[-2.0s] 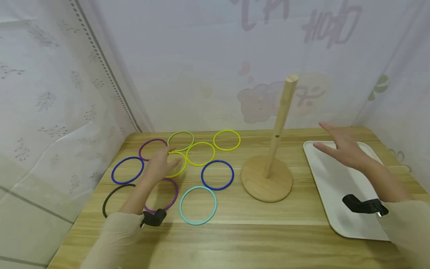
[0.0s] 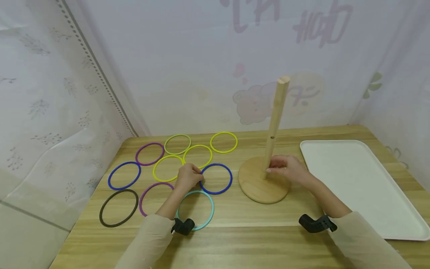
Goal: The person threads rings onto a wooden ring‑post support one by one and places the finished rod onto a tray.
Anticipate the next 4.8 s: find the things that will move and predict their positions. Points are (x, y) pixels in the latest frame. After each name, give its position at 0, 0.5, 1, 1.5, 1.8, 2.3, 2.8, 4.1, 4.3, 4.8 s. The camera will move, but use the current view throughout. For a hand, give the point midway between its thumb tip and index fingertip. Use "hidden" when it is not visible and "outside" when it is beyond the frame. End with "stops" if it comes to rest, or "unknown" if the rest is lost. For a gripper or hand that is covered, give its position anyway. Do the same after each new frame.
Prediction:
dark blue ring: (216, 179) (215, 176) (212, 170) (219, 140) (224, 117) (247, 79) (259, 64) (253, 172) (252, 174) (251, 177)
left hand: (196, 177) (197, 169) (201, 159) (202, 129) (203, 106) (216, 70) (226, 54) (236, 161) (235, 164) (234, 171)
right hand: (263, 169) (262, 168) (262, 169) (264, 168) (274, 168) (281, 177) stops

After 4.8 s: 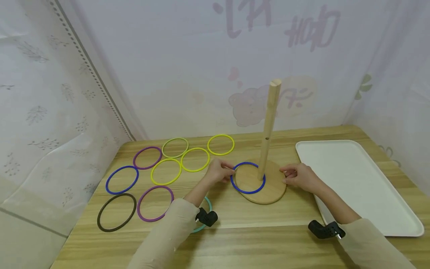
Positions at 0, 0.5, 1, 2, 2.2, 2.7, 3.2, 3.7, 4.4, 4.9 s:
turquoise ring: (193, 213) (193, 213) (193, 213) (192, 213) (190, 212) (195, 194) (205, 143) (220, 88) (266, 76) (252, 109)
left hand: (231, 171) (222, 170) (197, 182) (184, 197) (183, 194) (185, 179) (186, 133) (192, 80) (233, 68) (227, 100)

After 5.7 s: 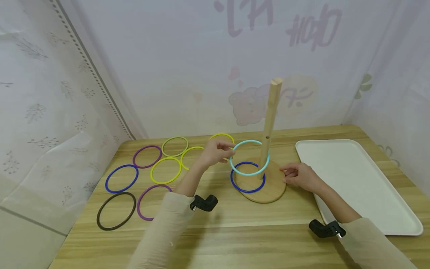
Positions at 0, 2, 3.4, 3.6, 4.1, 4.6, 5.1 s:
turquoise ring: (249, 158) (248, 176) stops
yellow ring: (195, 158) (195, 158) (195, 158) (196, 158) (198, 161) (201, 161) (207, 135)
left hand: (231, 150) (226, 169) (177, 157) (178, 157) (181, 153) (186, 151) (190, 124)

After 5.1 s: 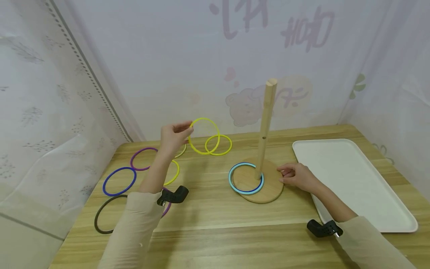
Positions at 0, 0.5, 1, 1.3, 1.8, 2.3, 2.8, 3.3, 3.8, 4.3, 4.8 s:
yellow ring: (204, 136) (222, 79) (252, 92) (250, 102) (250, 112) (245, 158) (246, 171) (246, 176) stops
left hand: (188, 125) (191, 72) (221, 84) (225, 95) (226, 103) (228, 149) (230, 160) (228, 167) (221, 161) (201, 147) (203, 147)

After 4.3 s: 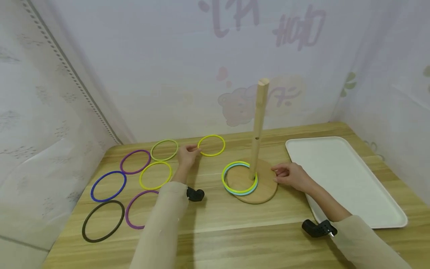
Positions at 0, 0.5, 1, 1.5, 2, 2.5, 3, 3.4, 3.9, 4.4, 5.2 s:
yellow ring: (212, 145) (212, 145) (212, 149) (211, 157) (208, 157) (212, 117) (220, 64) (247, 92) (242, 133) (240, 166) (239, 176)
left hand: (194, 148) (196, 148) (196, 151) (193, 154) (190, 149) (190, 111) (186, 68) (215, 88) (218, 125) (222, 156) (222, 166)

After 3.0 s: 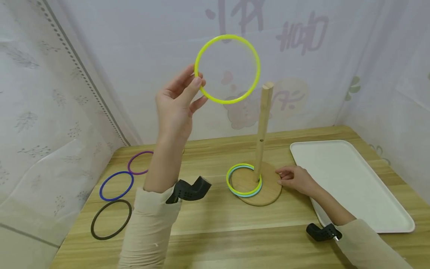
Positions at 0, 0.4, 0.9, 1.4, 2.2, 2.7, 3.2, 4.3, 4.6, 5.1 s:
yellow ring: (227, 69) (252, 95) (246, 135) (244, 168) (244, 178) stops
left hand: (195, 72) (221, 91) (224, 127) (227, 157) (227, 168) (212, 167) (163, 170) (140, 179) stops

